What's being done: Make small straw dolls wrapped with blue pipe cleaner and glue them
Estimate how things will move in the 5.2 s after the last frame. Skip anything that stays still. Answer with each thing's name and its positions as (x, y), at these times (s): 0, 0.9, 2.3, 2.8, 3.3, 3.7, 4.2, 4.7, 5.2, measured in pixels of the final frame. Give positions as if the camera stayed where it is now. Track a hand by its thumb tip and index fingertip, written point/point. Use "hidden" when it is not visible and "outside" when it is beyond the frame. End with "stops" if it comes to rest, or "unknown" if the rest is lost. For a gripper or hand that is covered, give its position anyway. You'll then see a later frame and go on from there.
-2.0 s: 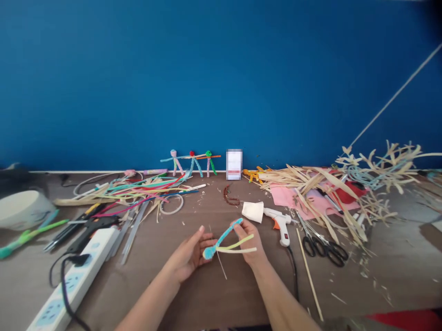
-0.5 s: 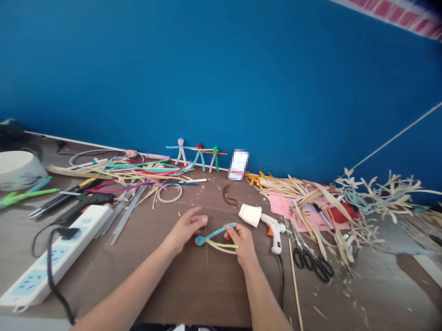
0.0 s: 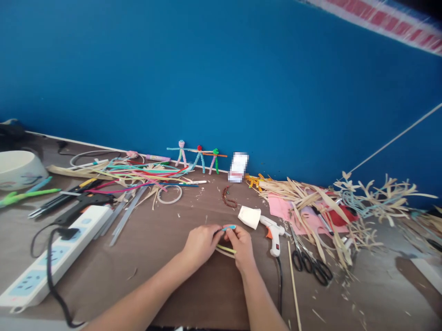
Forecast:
straw doll wrapped in blue pipe cleaner: (224, 235) (215, 237) (216, 246) (218, 235) (218, 233) (219, 231) (217, 247) (220, 240) (219, 241)
left hand: (221, 233)/(223, 235) (213, 230)/(210, 235) (219, 240)/(216, 244) (219, 229)/(222, 231) (218, 228)/(221, 231) (216, 227)/(220, 230) (214, 235)/(213, 239) (217, 232)/(222, 233) (217, 231)/(216, 236)
right hand: (227, 228)/(223, 227) (223, 237)/(219, 237) (224, 232)/(226, 237) (224, 228)/(225, 229) (219, 236)/(221, 236) (223, 239)/(221, 237) (228, 237)/(224, 240) (224, 232)/(225, 236) (222, 239)/(216, 240)

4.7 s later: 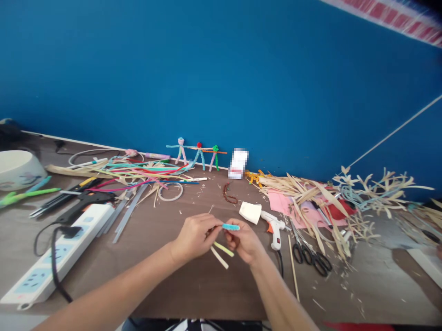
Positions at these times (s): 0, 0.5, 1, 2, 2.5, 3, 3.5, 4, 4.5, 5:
straw doll wrapped in blue pipe cleaner: (222, 235) (221, 236) (218, 231) (220, 245) (222, 247) (223, 232) (225, 235) (212, 227) (205, 235) (217, 238)
left hand: (219, 227)/(224, 228) (219, 226)/(218, 231) (218, 227)/(220, 232) (219, 236)/(217, 241) (219, 238)/(223, 237) (223, 227)/(227, 226) (221, 229)/(227, 225) (222, 224)/(223, 226) (222, 230)/(220, 233) (220, 232)/(221, 235)
right hand: (226, 227)/(227, 231) (224, 234)/(219, 236) (232, 235)/(223, 226) (227, 231)/(228, 237) (226, 232)/(226, 231) (226, 229)/(227, 228) (227, 224)/(230, 229) (230, 225)/(228, 223) (227, 230)/(223, 226) (226, 231)/(224, 230)

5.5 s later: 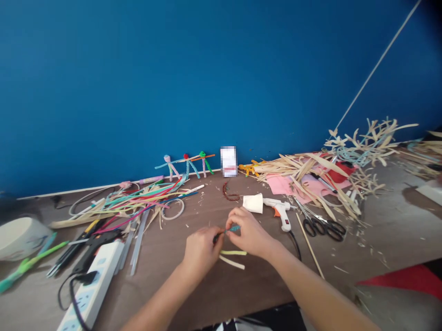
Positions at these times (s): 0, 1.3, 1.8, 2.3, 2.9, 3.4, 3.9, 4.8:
left hand: (221, 235)/(225, 235) (224, 239)/(225, 241) (218, 233)/(222, 225) (211, 250)/(220, 242) (188, 238)/(201, 225) (146, 187)/(149, 182) (162, 183)/(161, 182) (221, 229)/(223, 238)
right hand: (231, 233)/(228, 231) (234, 236)/(232, 237) (234, 232)/(228, 223) (237, 255)/(231, 246) (240, 251)/(235, 247) (239, 250)/(236, 252) (240, 248)/(236, 253) (245, 235)/(235, 226)

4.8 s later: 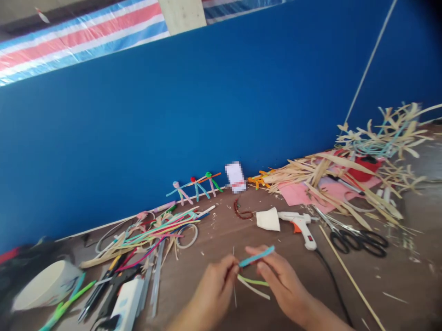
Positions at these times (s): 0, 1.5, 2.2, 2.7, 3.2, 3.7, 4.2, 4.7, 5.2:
long blue pipe cleaner: (256, 257) (301, 288) (281, 293) (276, 292) (277, 286) (273, 283) (264, 278) hidden hidden
left hand: (234, 261)/(238, 270) (246, 270)/(248, 260) (249, 264)/(252, 265) (247, 264)/(250, 259) (245, 264)/(248, 258) (247, 267)/(249, 260) (246, 267)/(248, 264) (247, 266)/(249, 264) (249, 268)/(251, 262)
right hand: (261, 267)/(249, 256) (279, 260)/(278, 263) (259, 260)/(256, 259) (258, 263)/(253, 262) (259, 259)/(257, 261) (256, 263)/(253, 265) stops

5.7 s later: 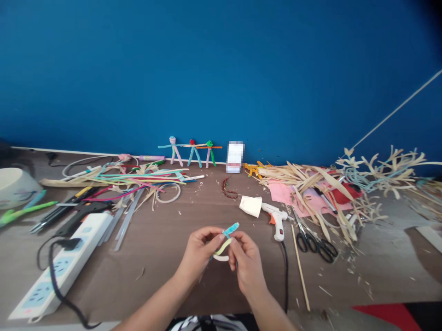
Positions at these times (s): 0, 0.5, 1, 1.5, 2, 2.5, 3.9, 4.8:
straw doll wrapped in blue pipe cleaner: (224, 241) (224, 246) (226, 247) (222, 248) (222, 250) (224, 253) (227, 249) (225, 246)
long blue pipe cleaner: hidden hidden hidden hidden hidden (261, 316) (259, 315) (257, 296)
left hand: (225, 236)/(226, 235) (224, 239)/(228, 239) (222, 244)/(231, 239) (227, 240)/(226, 243) (228, 244)/(226, 246) (225, 244)/(227, 249) (227, 242)/(233, 246) (230, 241)/(228, 244)
right hand: (231, 237)/(228, 240) (226, 241)/(227, 243) (226, 239)/(228, 244) (228, 243)/(227, 247) (228, 245)/(228, 251) (230, 247)/(230, 253) (231, 243)/(232, 246) (230, 240)/(231, 243)

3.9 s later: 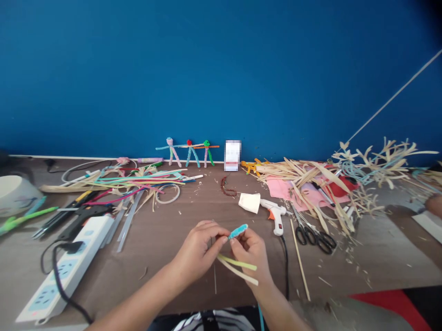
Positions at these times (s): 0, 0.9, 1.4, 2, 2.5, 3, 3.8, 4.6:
straw doll wrapped in blue pipe cleaner: (227, 245) (225, 242) (221, 236) (220, 250) (218, 239) (217, 235) (217, 235) (219, 231)
long blue pipe cleaner: (259, 305) (257, 288) (252, 265) (276, 221) (275, 237) (273, 254) (263, 271) (259, 267)
white hot glue gun: (276, 211) (276, 211) (276, 211) (276, 211) (276, 211) (276, 211) (277, 213) (274, 229)
left hand: (226, 237)/(233, 241) (230, 237)/(228, 240) (223, 231)/(224, 231) (221, 243)/(223, 246) (219, 235)/(219, 238) (217, 229)/(221, 228) (222, 229)/(222, 229) (223, 224)/(224, 224)
right hand: (230, 238)/(232, 242) (230, 236)/(231, 239) (231, 243)/(223, 235) (234, 239)/(231, 243) (226, 233)/(225, 238) (225, 236)/(221, 241) (277, 219)/(283, 216) (267, 242)/(270, 230)

